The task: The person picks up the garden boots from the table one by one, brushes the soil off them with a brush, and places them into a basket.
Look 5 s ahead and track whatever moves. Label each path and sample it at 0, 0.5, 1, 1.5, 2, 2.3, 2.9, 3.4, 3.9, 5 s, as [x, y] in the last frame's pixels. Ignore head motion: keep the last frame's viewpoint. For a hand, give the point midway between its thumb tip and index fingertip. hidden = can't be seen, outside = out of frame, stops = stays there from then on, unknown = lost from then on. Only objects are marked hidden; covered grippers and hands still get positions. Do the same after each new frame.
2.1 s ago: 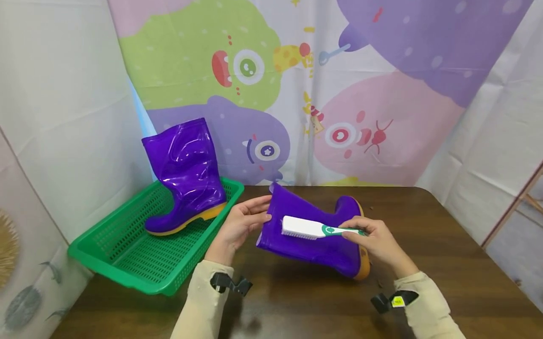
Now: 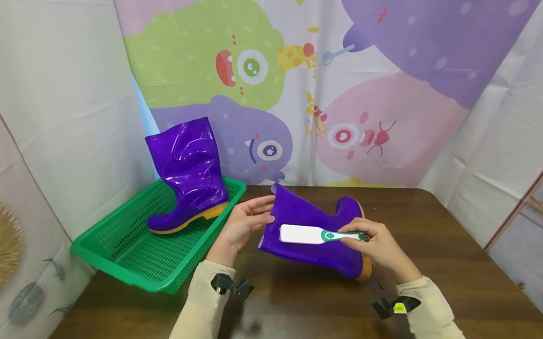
white and green scrub brush: [320, 235] [346, 225] [326, 238] [338, 221] [343, 236] [335, 225] [334, 237] [339, 229] [339, 251] [366, 257]
right hand: [337, 233] [357, 226] [341, 234] [351, 224] [355, 234] [348, 227] [348, 236] [352, 229] [351, 252] [381, 262]

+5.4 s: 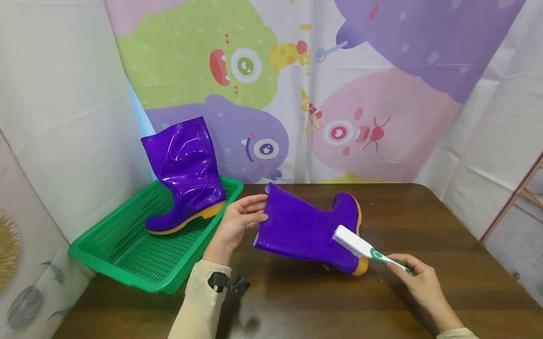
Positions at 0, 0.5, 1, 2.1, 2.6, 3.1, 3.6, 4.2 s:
white and green scrub brush: [370, 251] [394, 250] [365, 260] [401, 248] [382, 261] [392, 258] [405, 253] [401, 253]
right hand: [380, 257] [402, 257] [380, 261] [406, 256] [391, 263] [399, 263] [412, 260] [408, 260]

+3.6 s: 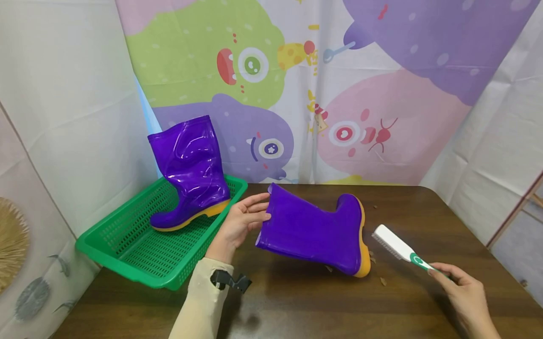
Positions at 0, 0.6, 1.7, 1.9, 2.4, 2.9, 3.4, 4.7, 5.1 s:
purple rubber boot with yellow sole: [316, 234] [318, 236] [333, 224] [323, 222] [314, 208] [307, 226] [300, 214] [316, 231] [312, 232]
white and green scrub brush: [410, 256] [405, 256] [423, 250] [423, 249] [421, 250] [422, 251] [421, 251] [419, 253] [414, 253]
left hand: [267, 203] [267, 204] [307, 185] [309, 177] [304, 163] [314, 161] [311, 161] [305, 168] [290, 178]
right hand: [416, 263] [413, 263] [426, 259] [428, 258] [427, 257] [429, 257] [426, 258] [424, 260] [421, 260]

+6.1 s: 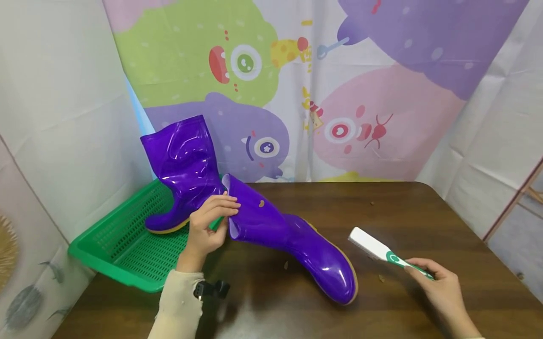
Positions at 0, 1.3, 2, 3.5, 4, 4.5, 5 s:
white and green scrub brush: [387, 254] [297, 205] [309, 209] [290, 214] [304, 215] [306, 215] [316, 205]
right hand: [396, 259] [314, 208] [321, 209] [306, 213] [316, 215] [320, 214] [331, 206]

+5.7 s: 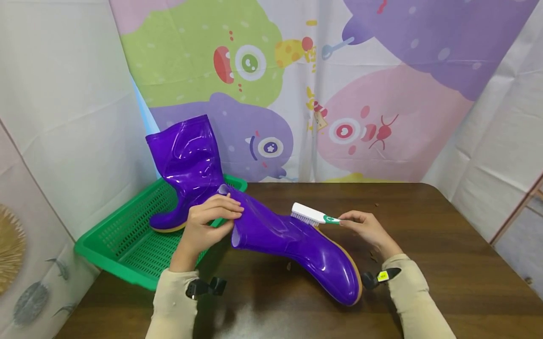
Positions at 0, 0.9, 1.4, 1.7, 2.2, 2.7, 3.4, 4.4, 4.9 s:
white and green scrub brush: [324, 218] [339, 220] [348, 212] [326, 218] [330, 219] [338, 221] [345, 207] [336, 221] [343, 219]
right hand: [333, 219] [348, 220] [357, 213] [336, 217] [339, 221] [347, 221] [353, 211] [346, 221] [355, 219]

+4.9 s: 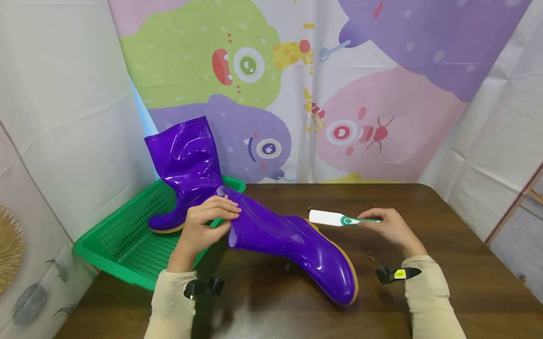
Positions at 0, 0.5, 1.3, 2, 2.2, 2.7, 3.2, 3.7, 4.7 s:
purple rubber boot with yellow sole: [288, 237] [287, 237] [287, 239] [298, 238] [301, 239] [306, 238] [312, 235] [313, 230] [278, 207]
white and green scrub brush: [341, 219] [336, 210] [321, 225] [343, 214] [352, 208] [380, 195] stops
left hand: [235, 216] [235, 216] [235, 216] [248, 215] [252, 213] [262, 212] [277, 199] [294, 187] [272, 141]
right hand: [352, 219] [348, 212] [333, 223] [354, 213] [365, 210] [389, 202] stops

